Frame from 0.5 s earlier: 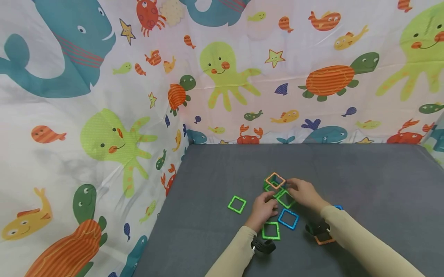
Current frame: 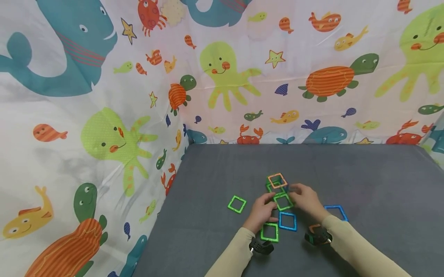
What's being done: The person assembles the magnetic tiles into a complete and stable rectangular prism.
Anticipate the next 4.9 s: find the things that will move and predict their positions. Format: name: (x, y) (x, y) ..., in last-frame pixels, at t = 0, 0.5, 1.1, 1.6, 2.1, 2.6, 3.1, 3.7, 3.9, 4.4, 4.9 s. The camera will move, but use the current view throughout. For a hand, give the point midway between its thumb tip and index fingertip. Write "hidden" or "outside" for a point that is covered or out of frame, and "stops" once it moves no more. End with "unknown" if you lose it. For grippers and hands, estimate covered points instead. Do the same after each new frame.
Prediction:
left hand: (277, 197) (275, 193) (274, 191) (273, 191) (273, 191) (273, 190) (275, 192) (277, 193) (277, 194) (256, 194) (242, 203)

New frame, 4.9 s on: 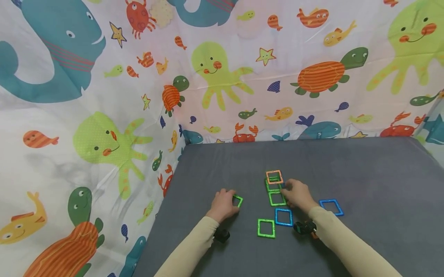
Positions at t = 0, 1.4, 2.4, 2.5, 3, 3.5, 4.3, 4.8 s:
green square magnetic tile: (235, 202) (252, 184) (261, 180) (262, 180) stops
left hand: (239, 200) (256, 183) (263, 175) (264, 175) (265, 175) (266, 175) stops

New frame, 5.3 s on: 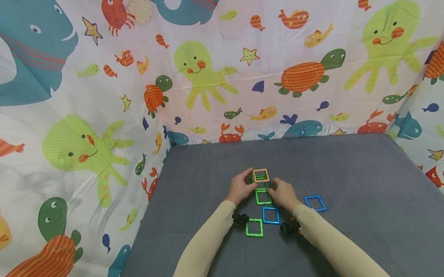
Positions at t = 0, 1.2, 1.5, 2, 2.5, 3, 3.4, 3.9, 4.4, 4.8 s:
green square magnetic tile: (254, 228) (254, 228) (254, 228) (254, 228) (256, 228) (253, 226) (250, 220) (243, 203) (247, 194) (250, 193)
left hand: (256, 175) (249, 177) (253, 194) (263, 224) (263, 227) (260, 227) (257, 220) (251, 202) (253, 193) (254, 192)

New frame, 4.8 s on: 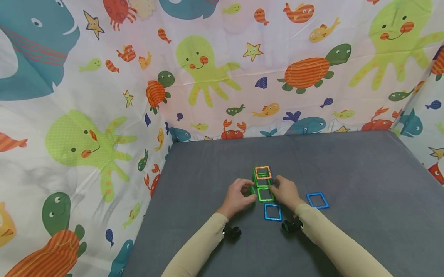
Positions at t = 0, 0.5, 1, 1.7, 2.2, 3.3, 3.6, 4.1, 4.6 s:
right hand: (273, 184) (273, 184) (273, 184) (273, 184) (273, 184) (274, 184) (272, 196) (266, 216) (267, 214)

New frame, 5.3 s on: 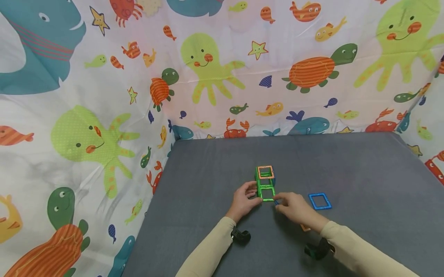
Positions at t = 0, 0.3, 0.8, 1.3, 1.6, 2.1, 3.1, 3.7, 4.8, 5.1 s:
blue square magnetic tile: (279, 204) (282, 201) (280, 193) (277, 189) stops
right hand: (275, 202) (280, 195) (281, 185) (277, 183) (278, 183) (277, 180) stops

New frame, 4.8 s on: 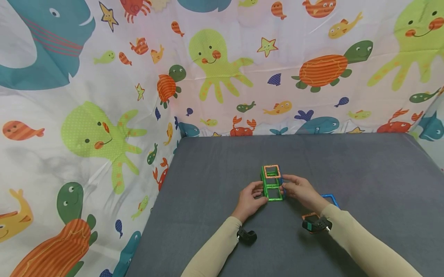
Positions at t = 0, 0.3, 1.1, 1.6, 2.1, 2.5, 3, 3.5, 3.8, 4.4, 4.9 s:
blue square magnetic tile: (329, 202) (329, 202) (329, 202) (326, 202) (320, 200) (320, 198) (320, 198) (320, 198) (320, 199) (310, 198) (291, 184)
right hand: (283, 179) (283, 179) (313, 195) (320, 201) (316, 199) (317, 200) (317, 195) (316, 197) (315, 198) (308, 195) (290, 189)

